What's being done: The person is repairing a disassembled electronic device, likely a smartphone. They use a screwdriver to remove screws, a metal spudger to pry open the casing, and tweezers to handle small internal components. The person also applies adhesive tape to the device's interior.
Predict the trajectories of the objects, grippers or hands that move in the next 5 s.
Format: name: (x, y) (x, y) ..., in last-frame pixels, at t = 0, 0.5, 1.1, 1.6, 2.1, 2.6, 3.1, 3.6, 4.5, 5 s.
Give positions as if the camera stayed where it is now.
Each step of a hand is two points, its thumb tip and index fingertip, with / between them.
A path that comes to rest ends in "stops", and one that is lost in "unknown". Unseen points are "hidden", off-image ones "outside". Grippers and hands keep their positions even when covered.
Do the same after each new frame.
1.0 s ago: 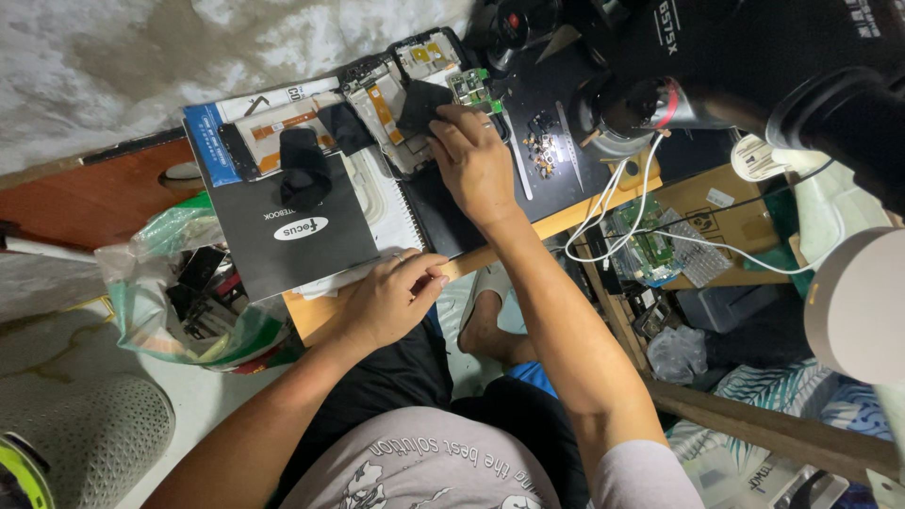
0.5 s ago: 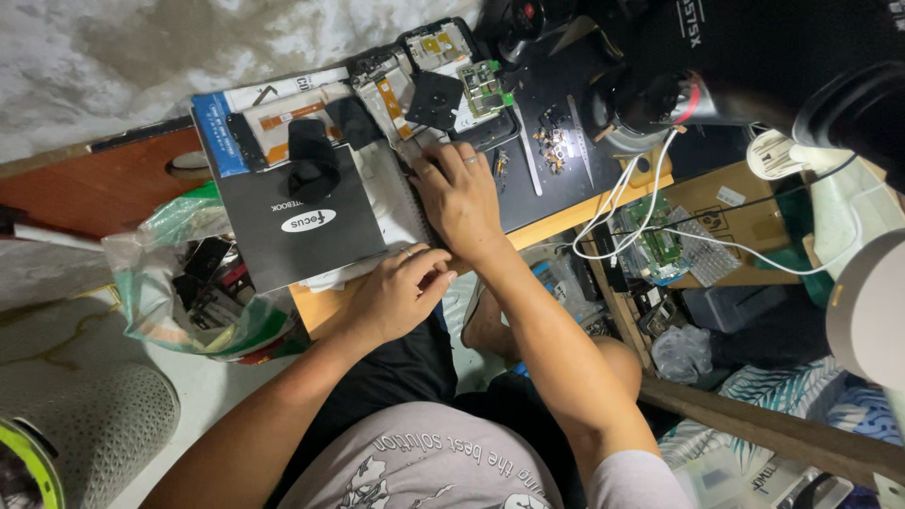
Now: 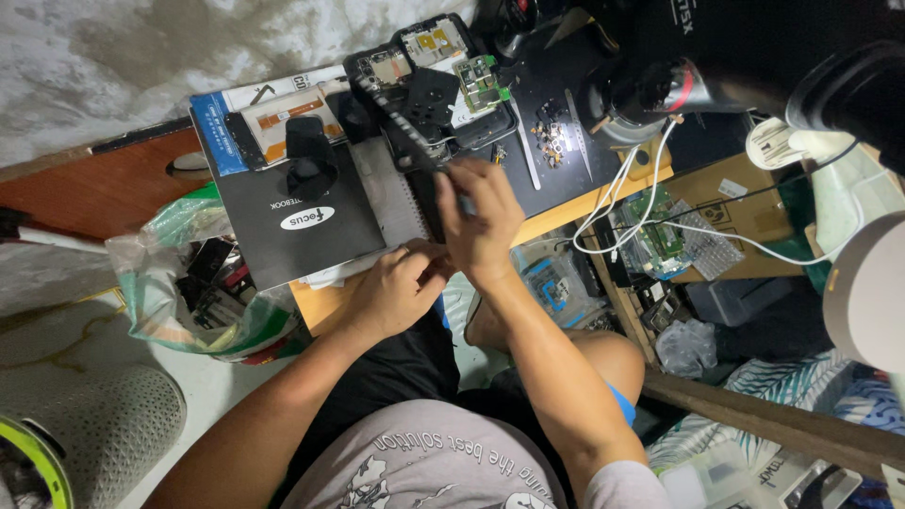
phone screen assembly with orange flex cable: (412, 139) (465, 258) (499, 306) (504, 299) (504, 298) (495, 284) (491, 273) (491, 314) (485, 347) (484, 354)
left hand: (449, 268)/(446, 255) (438, 252)/(462, 269) (497, 341)/(508, 287) (508, 342)/(505, 267) (477, 310)/(487, 262) (483, 304)/(484, 250) (484, 308)/(476, 251) (488, 346)/(520, 331) (486, 323)/(505, 310) (496, 341)/(506, 314)
right hand: (443, 177)/(452, 168) (537, 266)/(529, 256) (529, 297)/(533, 271) (538, 302)/(537, 267) (548, 293)/(548, 262) (541, 294)/(533, 274) (507, 329)/(503, 305) (528, 326)/(515, 304) (527, 328)/(544, 312) (525, 327)/(543, 315)

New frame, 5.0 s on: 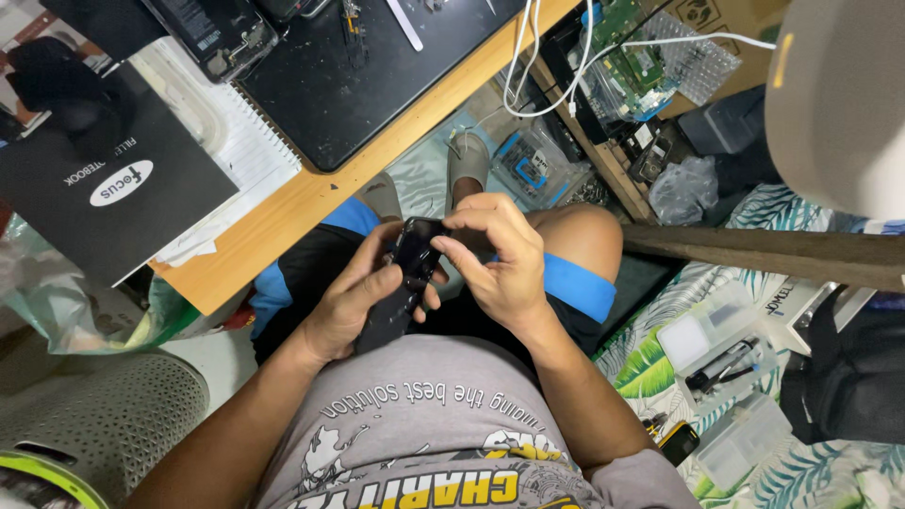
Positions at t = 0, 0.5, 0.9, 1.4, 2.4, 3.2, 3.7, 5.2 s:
phone screen assembly with orange flex cable: (397, 284) (373, 284) (367, 291) (365, 287) (365, 271) (373, 282) (377, 285) (392, 298)
small thin metal blade: hidden hidden outside (459, 26) (439, 165) (405, 216) (406, 213) (422, 235)
left hand: (394, 268)/(421, 231) (373, 263)/(392, 224) (355, 263)/(393, 234) (355, 261)/(390, 233) (322, 243)/(388, 230) (332, 254)/(406, 238) (335, 253)/(406, 238) (356, 269)/(419, 264)
right hand: (436, 241)/(451, 220) (434, 200)/(440, 188) outside outside (442, 157)/(450, 144) (420, 220)/(414, 203) (422, 220)/(418, 204) (436, 238)/(429, 225)

